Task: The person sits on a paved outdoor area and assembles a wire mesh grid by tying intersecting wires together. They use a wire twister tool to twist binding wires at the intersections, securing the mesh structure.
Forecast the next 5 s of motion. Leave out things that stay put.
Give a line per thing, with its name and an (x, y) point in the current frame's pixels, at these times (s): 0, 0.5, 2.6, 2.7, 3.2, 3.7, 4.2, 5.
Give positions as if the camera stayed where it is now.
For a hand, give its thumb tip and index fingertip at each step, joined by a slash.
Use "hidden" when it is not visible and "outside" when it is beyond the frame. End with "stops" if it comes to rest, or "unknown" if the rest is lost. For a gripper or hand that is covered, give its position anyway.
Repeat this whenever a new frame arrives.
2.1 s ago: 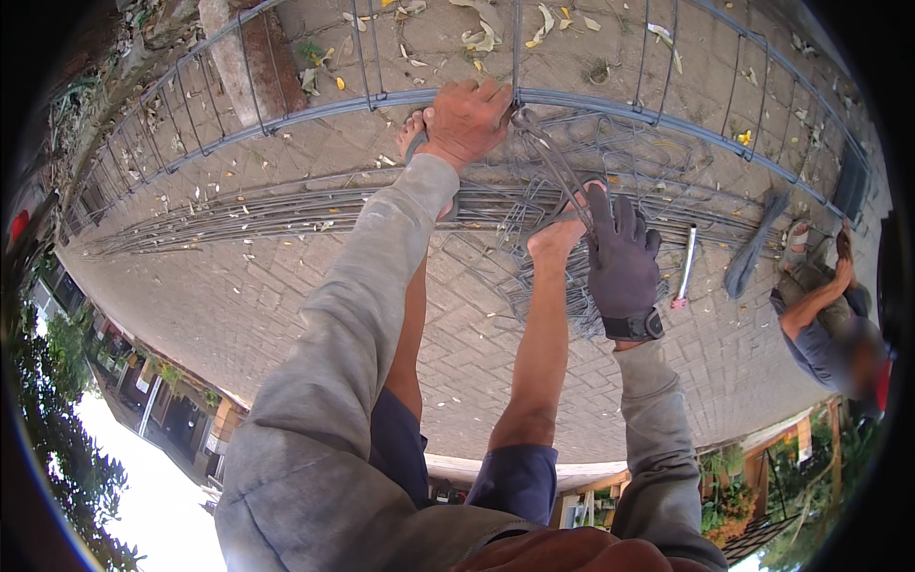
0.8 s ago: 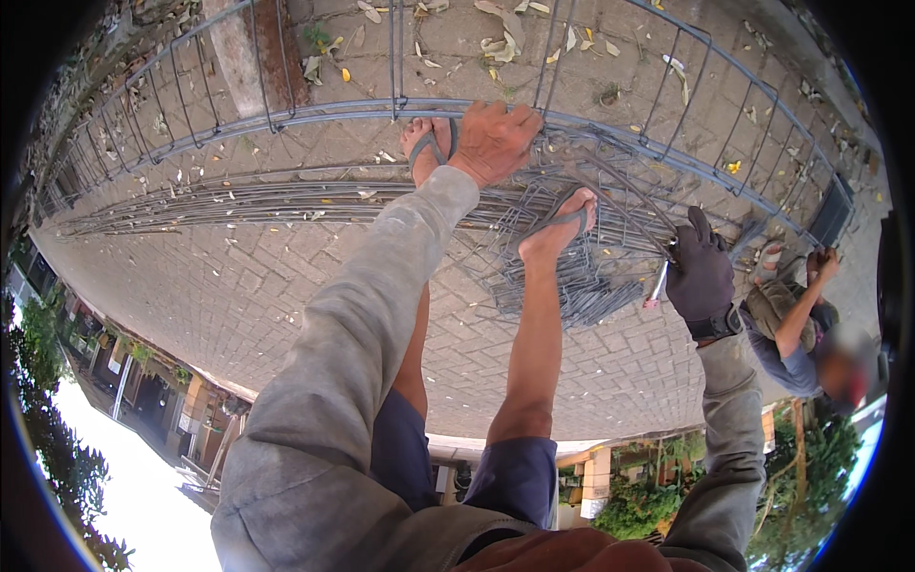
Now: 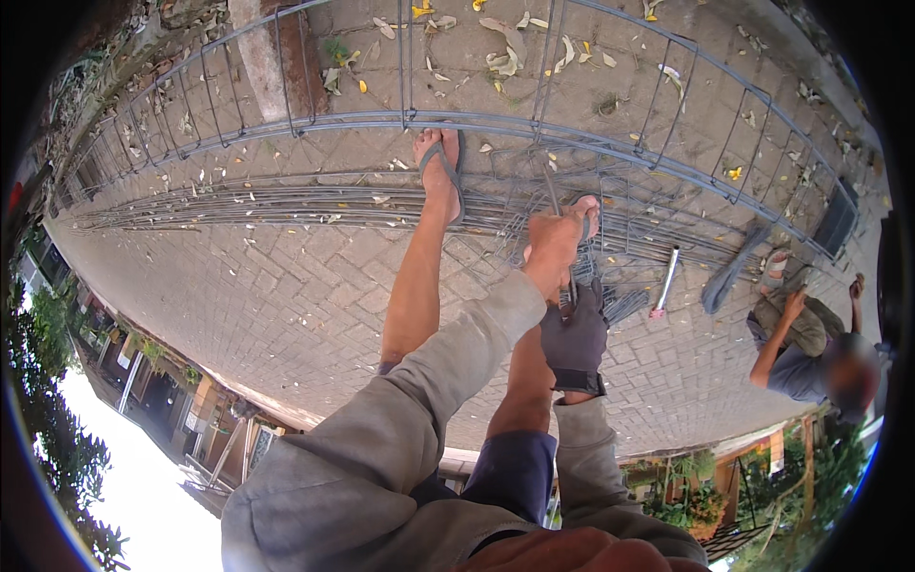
long steel wire-twisting pincers: (558, 214) (545, 209) (525, 196) (525, 196) (538, 233) (596, 181) (635, 19) outside
left hand: (587, 210)/(589, 211) (565, 221)/(565, 234) (556, 223)/(543, 224) (557, 222)/(544, 224) (569, 220)/(543, 216) (507, 90)/(509, 72) (551, 191)/(552, 190) (553, 206)/(548, 192)
right hand: (547, 304)/(561, 306) (527, 298)/(536, 298) (522, 283)/(531, 286) (520, 285)/(529, 289) (536, 296)/(524, 313) (613, 270)/(622, 246) (661, 47)/(661, 46) (600, 13)/(606, 16)

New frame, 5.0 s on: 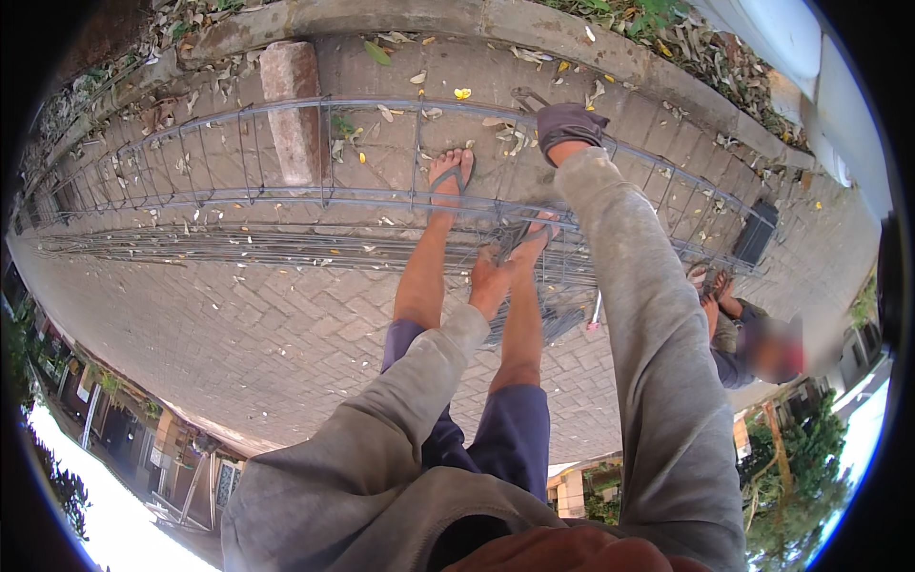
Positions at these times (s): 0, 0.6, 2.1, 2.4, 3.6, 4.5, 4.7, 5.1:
long steel wire-twisting pincers: (540, 109) (594, 150) (609, 139) (571, 116) (609, 115) (612, 190) stops
thin piece of binding wire: hidden hidden hidden hidden (507, 213) (536, 266) (542, 280) (548, 271)
left hand: (509, 262)/(506, 251) (509, 217)/(485, 198) (502, 207)/(491, 200) (512, 210)/(505, 204) (506, 208)/(493, 198) (527, 273)/(531, 267) (542, 283)/(548, 283) (541, 269)/(543, 268)
right hand: (551, 129)/(554, 126) (592, 165)/(581, 168) (627, 160)/(622, 154) (599, 120)/(603, 132) (616, 121)/(618, 132) (566, 258)/(574, 242) (560, 273)/(558, 267) (571, 264)/(570, 258)

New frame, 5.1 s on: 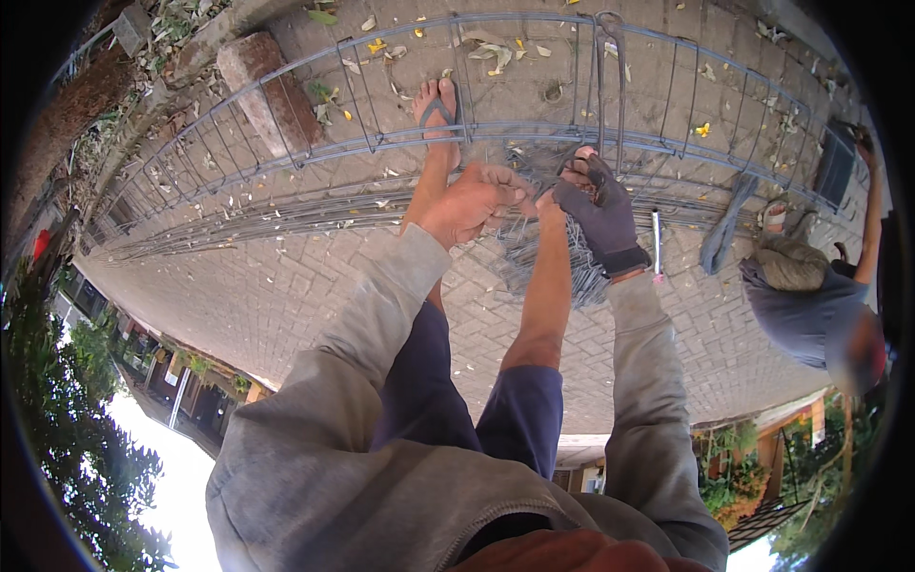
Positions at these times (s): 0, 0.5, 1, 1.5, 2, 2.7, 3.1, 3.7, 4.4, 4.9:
thin piece of binding wire: (535, 197) (499, 190) (491, 190) (476, 56) (460, 28) (466, 21) (480, 16) (474, 25) (470, 40) (475, 34)
left hand: (523, 195)/(530, 195) (491, 188)/(499, 190) (466, 191)/(480, 181) (434, 39)/(433, 22) (444, 23)/(444, 22) (472, 10)/(473, 8) (477, 14)/(478, 9) (479, 24)/(480, 21) (457, 50)/(460, 42) (485, 27)/(494, 18)
right hand: (565, 185)/(566, 178) (574, 197)/(581, 180) (511, 197)/(517, 196) (520, 70)/(526, 84) (480, 35)/(480, 45) (461, 22)/(466, 33) (462, 28)/(476, 38) (463, 31)/(477, 40) (471, 25)/(479, 36) (479, 22)/(484, 33)

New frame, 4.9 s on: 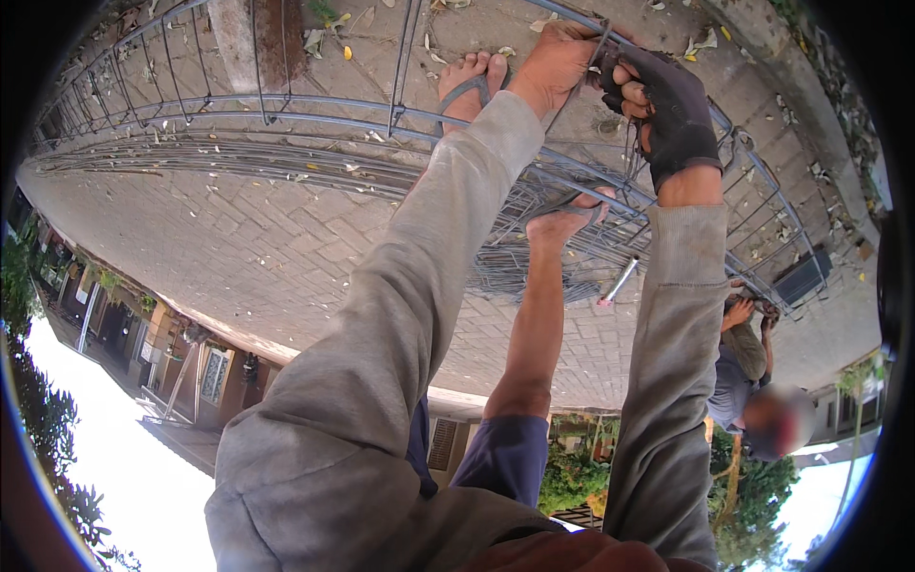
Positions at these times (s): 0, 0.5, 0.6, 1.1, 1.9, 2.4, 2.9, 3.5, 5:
thin piece of binding wire: (600, 50) (602, 39) (605, 40) (608, 45) (620, 54) (645, 66) (616, 32) (611, 19) (611, 31)
left hand: (612, 45)/(626, 41) (578, 51)/(577, 43) (579, 46)/(575, 39) (570, 37)/(567, 35) (579, 47)/(579, 36) (581, 44)/(602, 45) (603, 49)/(625, 16) (598, 28)/outside (589, 51)/(609, 24)
right hand: (627, 50)/(620, 62) (621, 53)/(623, 70) (629, 61)/(631, 79) (632, 74)/(632, 90) (633, 83)/(632, 98) (655, 84)/(653, 99) (631, 48)/(623, 57) outside (742, 236)/(747, 200)

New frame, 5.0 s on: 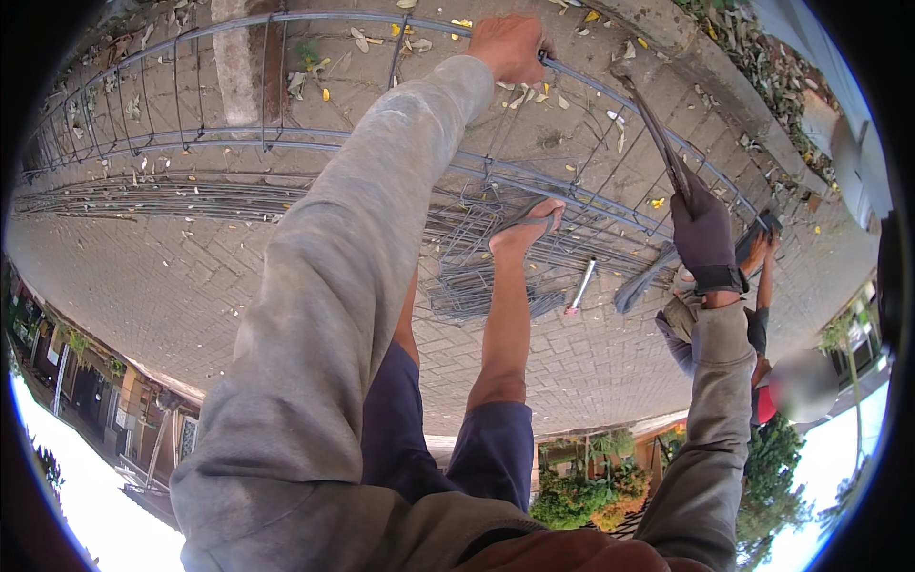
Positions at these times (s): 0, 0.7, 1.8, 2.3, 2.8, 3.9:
long steel wire-twisting pincers: (658, 136) (610, 79) (587, 153) (611, 119) (552, 140) (590, 132)
left hand: (530, 78)/(545, 53) (535, 78)/(549, 62) (503, 317)/(491, 299) (577, 259)/(560, 220) (592, 193)/(569, 202) (626, 145)/(633, 153)
right hand: (674, 197)/(673, 167) (692, 121)/(658, 75) (590, 211)/(621, 179) (631, 164)/(644, 179) (560, 210)/(552, 230) (626, 228)/(641, 218)

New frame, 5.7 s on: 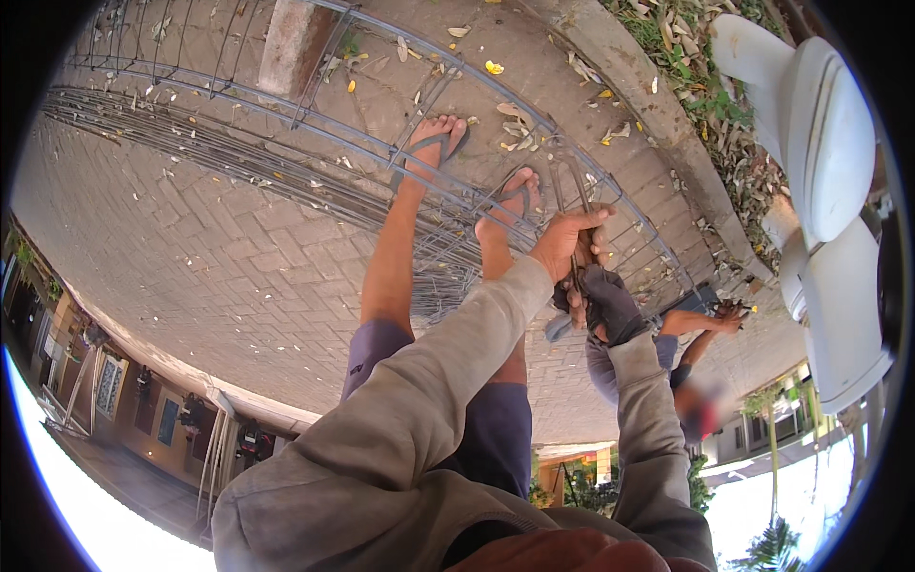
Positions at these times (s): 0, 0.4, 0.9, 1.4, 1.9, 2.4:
long steel wire-twisting pincers: (572, 203) (605, 181) (605, 179) (597, 185) (564, 402) (428, 489)
left hand: (603, 214)/(610, 211) (639, 178)/(637, 188) (634, 177)/(636, 183) (627, 198)/(619, 218) (429, 424)/(396, 365) (334, 469)/(348, 444)
right hand: (578, 272)/(572, 281) (637, 256)/(648, 252) (634, 256)/(649, 253) (595, 279)/(601, 273) (578, 468)/(583, 463) (475, 528)/(489, 509)

